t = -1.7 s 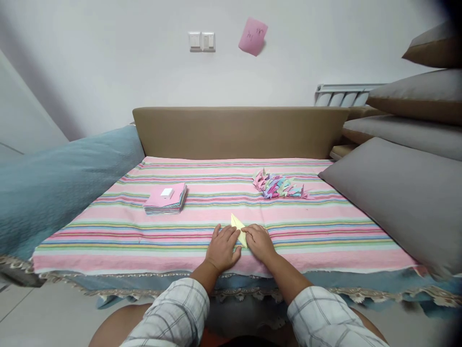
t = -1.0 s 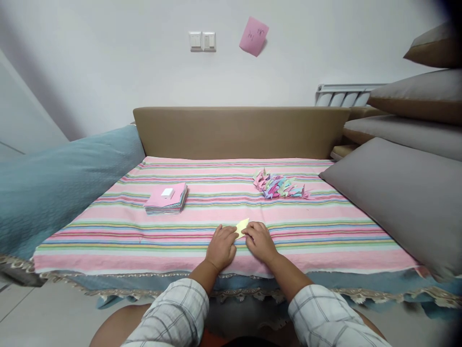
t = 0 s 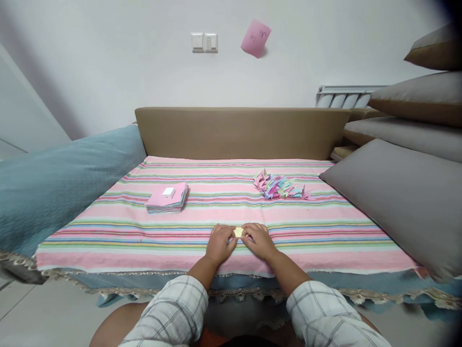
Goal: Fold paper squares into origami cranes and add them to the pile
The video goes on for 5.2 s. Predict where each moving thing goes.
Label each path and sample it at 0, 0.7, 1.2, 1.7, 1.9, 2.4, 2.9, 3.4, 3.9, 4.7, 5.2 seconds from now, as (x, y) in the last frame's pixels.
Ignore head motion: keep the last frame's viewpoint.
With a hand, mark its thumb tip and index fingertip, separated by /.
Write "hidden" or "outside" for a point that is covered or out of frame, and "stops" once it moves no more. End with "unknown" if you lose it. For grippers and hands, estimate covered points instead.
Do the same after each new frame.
left hand: (236, 239)/(236, 239) (233, 235)/(234, 238) (233, 235)/(234, 233) (231, 235)/(239, 236) (231, 235)/(240, 234) (230, 236)/(240, 235) (223, 238)/(230, 239) (239, 235)/(238, 234) (237, 234)/(238, 237) (243, 226)/(241, 226) (239, 226)/(237, 228)
right hand: (243, 237)/(242, 238) (242, 233)/(243, 237) (242, 234)/(242, 230) (244, 234)/(241, 230) (246, 234)/(240, 230) (241, 234)/(237, 231) (241, 234)/(237, 232) (241, 234)/(237, 231) (248, 230)/(242, 225) (241, 225)/(240, 224) (240, 228)/(239, 227)

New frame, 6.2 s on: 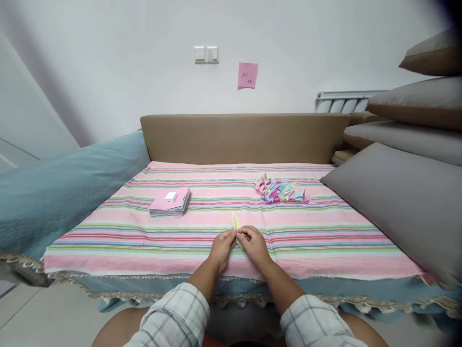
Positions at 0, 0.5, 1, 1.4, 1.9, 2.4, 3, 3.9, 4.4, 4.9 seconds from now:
yellow folded origami paper: (236, 227) (239, 232) (240, 233) (240, 233) (241, 235) (241, 234) (240, 231) (238, 239) stops
left hand: (238, 231)/(240, 233) (239, 231)/(241, 229) (239, 232)/(241, 232) (239, 232)/(236, 230) (240, 232)/(237, 236) (239, 231)/(231, 230) (237, 230)/(237, 227) (237, 245)/(238, 246) (237, 245)/(240, 236) (237, 244)/(241, 236)
right hand: (238, 233)/(237, 232) (242, 233)/(242, 234) (244, 232)/(244, 234) (243, 232)/(244, 234) (244, 232)/(245, 234) (241, 232)/(242, 227) (244, 229)/(241, 226) (242, 243)/(239, 242) (242, 238)/(239, 238) (242, 239)/(239, 237)

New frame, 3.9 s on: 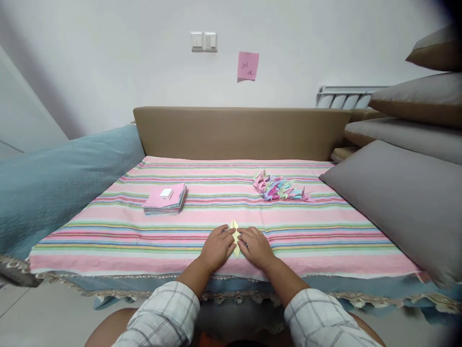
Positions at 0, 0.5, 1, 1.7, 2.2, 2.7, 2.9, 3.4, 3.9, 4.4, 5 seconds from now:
left hand: (235, 245)/(236, 245) (234, 244)/(238, 235) (235, 244)/(239, 235) (233, 245)/(237, 236) (233, 245)/(236, 235) (228, 239)/(233, 230) (228, 238)/(233, 230) (227, 240)/(230, 235) (232, 234)/(231, 243) stops
right hand: (239, 242)/(237, 241) (239, 237)/(237, 236) (239, 238)/(236, 236) (239, 234)/(231, 228) (236, 230)/(230, 223) (237, 236)/(233, 235) (237, 240)/(232, 240) (242, 239)/(233, 238) (240, 239)/(234, 238) (240, 240)/(232, 236) (240, 239)/(231, 233)

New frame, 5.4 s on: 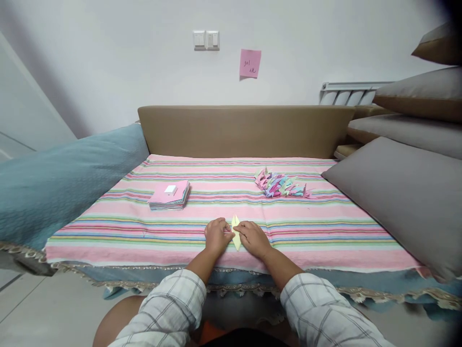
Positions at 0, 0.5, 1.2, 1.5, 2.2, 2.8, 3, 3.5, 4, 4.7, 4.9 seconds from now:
right hand: (241, 234)/(233, 229) (241, 234)/(234, 231) (241, 234)/(236, 233) (241, 234)/(236, 234) (242, 234)/(236, 229) (239, 228)/(233, 219) (239, 228)/(232, 219) (239, 228)/(232, 222) (238, 225)/(232, 216) (243, 241)/(236, 242) (245, 246)/(238, 248)

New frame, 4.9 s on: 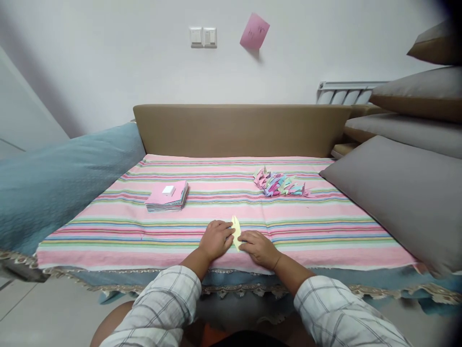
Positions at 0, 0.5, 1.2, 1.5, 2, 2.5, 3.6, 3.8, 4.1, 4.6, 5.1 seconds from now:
left hand: (232, 237)/(237, 231) (232, 238)/(238, 230) (231, 241)/(236, 231) (233, 239)/(236, 231) (235, 229)/(236, 230) (234, 228)/(232, 234) (235, 228)/(237, 225) (235, 228)/(237, 225) (235, 229)/(236, 226) (235, 229)/(236, 226) (234, 227)/(236, 220)
right hand: (245, 246)/(237, 249) (243, 238)/(237, 232) (243, 236)/(237, 230) (244, 235)/(237, 230) (240, 236)/(238, 231) (240, 229)/(239, 230) (238, 224)/(241, 229) (239, 224)/(241, 229) (238, 225)/(241, 228) (237, 225)/(236, 223) (239, 226)/(236, 224)

